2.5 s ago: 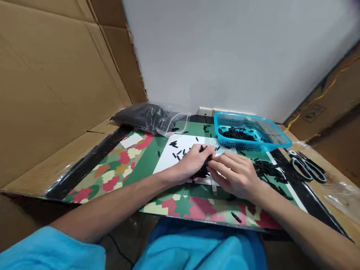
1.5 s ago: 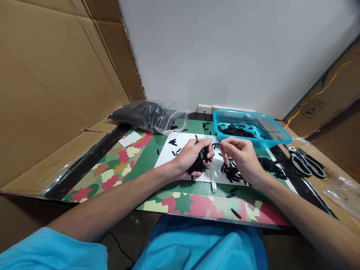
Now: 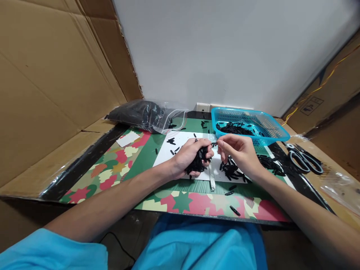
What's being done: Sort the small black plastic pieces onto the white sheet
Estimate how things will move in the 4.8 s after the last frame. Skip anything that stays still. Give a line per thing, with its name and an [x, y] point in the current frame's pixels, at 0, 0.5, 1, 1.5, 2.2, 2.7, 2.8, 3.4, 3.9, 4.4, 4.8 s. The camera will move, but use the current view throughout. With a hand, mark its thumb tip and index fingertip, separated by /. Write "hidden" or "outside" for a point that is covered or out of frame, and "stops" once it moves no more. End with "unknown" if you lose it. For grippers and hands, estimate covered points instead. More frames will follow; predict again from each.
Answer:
handful of small black plastic pieces: [197, 161] [198, 163] [203, 176] [201, 170] [199, 162] [198, 162] [198, 162] [198, 162] [201, 175] [201, 174] [199, 165]
small black plastic piece: hidden hidden hidden hidden hidden hidden hidden hidden hidden [214, 150] [218, 142]
left hand: [216, 140]/[209, 150] [219, 145]/[210, 153] [228, 164]/[214, 173] [225, 153]/[213, 160] [215, 140]/[209, 151] [214, 140]/[209, 151] [214, 140]/[209, 150] [214, 140]/[208, 150] [229, 162]/[215, 169] [228, 159]/[216, 164] [221, 145]/[212, 155]
right hand: [218, 142]/[216, 147] [246, 123]/[245, 116] [215, 155]/[214, 157] [220, 142]/[221, 143] [220, 147]/[219, 144] [218, 147]/[218, 147] [218, 147]/[218, 147] [220, 146]/[219, 146] [223, 142]/[218, 141] [218, 148]/[219, 151] [223, 141]/[224, 142]

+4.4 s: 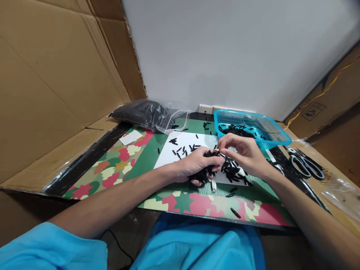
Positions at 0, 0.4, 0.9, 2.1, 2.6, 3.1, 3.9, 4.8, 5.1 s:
handful of small black plastic pieces: [203, 174] [202, 166] [199, 159] [202, 166] [201, 164] [200, 163] [200, 163] [202, 179] [202, 171]
small black plastic piece: [217, 151] [221, 144] [218, 145] [220, 150] [219, 146] [219, 146] [219, 145] hidden hidden
left hand: [230, 161]/[218, 165] [224, 147]/[215, 156] [215, 139]/[210, 148] [223, 145]/[215, 157] [222, 143]/[213, 153] [221, 143]/[213, 152] [220, 144]/[213, 152] [232, 169]/[217, 177] [228, 155]/[217, 161]
right hand: [221, 149]/[221, 152] [226, 143]/[227, 144] [223, 144]/[222, 147] [223, 152]/[227, 148] [223, 150]/[222, 147] [223, 148]/[223, 152] [223, 148]/[223, 149] [219, 161]/[220, 164] [221, 146]/[222, 149]

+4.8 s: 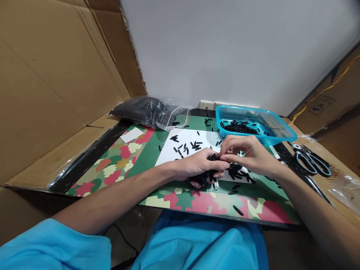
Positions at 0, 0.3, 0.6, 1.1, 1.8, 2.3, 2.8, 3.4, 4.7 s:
handful of small black plastic pieces: [204, 176] [203, 168] [203, 164] [201, 160] stops
left hand: [235, 166]/[220, 174] [231, 151]/[219, 158] [226, 144]/[217, 153] [220, 141]/[214, 150] [221, 141]/[213, 149] [218, 139]/[213, 150] [217, 137]/[212, 147] [217, 135]/[213, 148] [218, 138]/[214, 149]
right hand: [221, 158]/[222, 161] [224, 143]/[225, 145] [228, 137]/[227, 139] [226, 140]/[224, 140] [226, 138]/[222, 141] [226, 140]/[223, 143] [225, 142]/[220, 141] stops

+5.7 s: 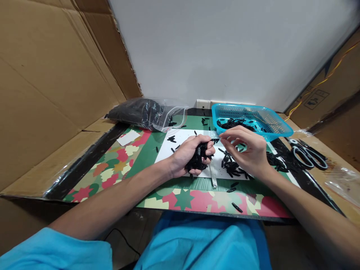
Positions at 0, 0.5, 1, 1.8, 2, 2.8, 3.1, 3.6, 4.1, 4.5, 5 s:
handful of small black plastic pieces: [197, 158] [196, 166] [199, 179] [198, 161] [198, 160] [197, 160] [198, 161] [198, 159] [198, 162] [201, 174] [202, 176]
small black plastic piece: hidden hidden [210, 156] [216, 141] [216, 140] [215, 139] [216, 141] [215, 141] [230, 127] hidden hidden
left hand: [213, 137]/[209, 147] [218, 146]/[210, 155] [228, 168]/[214, 173] [215, 140]/[208, 152] [213, 139]/[207, 151] [214, 138]/[206, 149] [216, 141]/[207, 148] [213, 138]/[207, 150] [218, 143]/[210, 153] [231, 163]/[215, 170] [231, 165]/[214, 173]
right hand: [224, 141]/[220, 140] [240, 122]/[240, 112] [215, 155]/[212, 156] [221, 142]/[220, 143] [219, 144]/[220, 142] [221, 144]/[218, 145] [221, 141]/[218, 147] [219, 143]/[218, 146] [233, 127]/[232, 132] [226, 135]/[223, 136] [216, 151]/[217, 154]

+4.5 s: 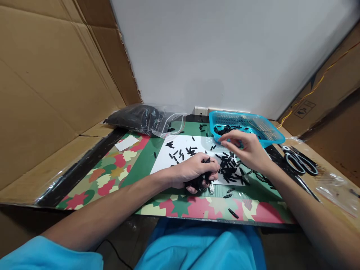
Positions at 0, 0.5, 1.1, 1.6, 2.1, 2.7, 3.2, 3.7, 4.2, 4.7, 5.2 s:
handful of small black plastic pieces: [199, 180] [200, 182] [197, 165] [196, 166] [197, 166] [197, 166] [197, 166] [198, 173] [198, 173] [198, 177] [199, 182]
left hand: [228, 169]/[213, 176] [227, 171]/[212, 179] [213, 144]/[206, 155] [214, 147]/[207, 156] [213, 146]/[207, 156] [212, 148]/[207, 156] [212, 147]/[207, 156] [219, 156]/[211, 163] [219, 156]/[210, 163] [224, 164]/[212, 169] [226, 171]/[215, 174]
right hand: [223, 142]/[220, 143] [213, 157]/[214, 161] [218, 151]/[219, 154] [217, 151]/[216, 153] [217, 149]/[217, 152] [217, 148]/[217, 152] [217, 149]/[217, 152] [218, 143]/[215, 144] [220, 142]/[217, 143] [215, 156]/[214, 158] [215, 159]/[217, 162]

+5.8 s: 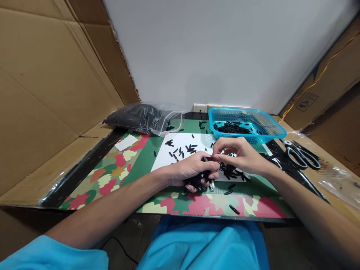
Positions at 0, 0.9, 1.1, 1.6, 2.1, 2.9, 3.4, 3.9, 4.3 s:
handful of small black plastic pieces: [199, 178] [197, 168] [195, 164] stops
left hand: [225, 168]/[213, 173] [217, 152]/[211, 157] [212, 146]/[206, 153] [218, 146]/[210, 156] [214, 145]/[208, 154] stops
right hand: [214, 156]/[215, 159] [220, 147]/[220, 150] [219, 148]/[220, 150] [218, 152]/[219, 153] [218, 150]/[216, 147] [218, 152]/[215, 152] [217, 153]/[215, 154] [218, 155]/[216, 154] [227, 144]/[225, 147]

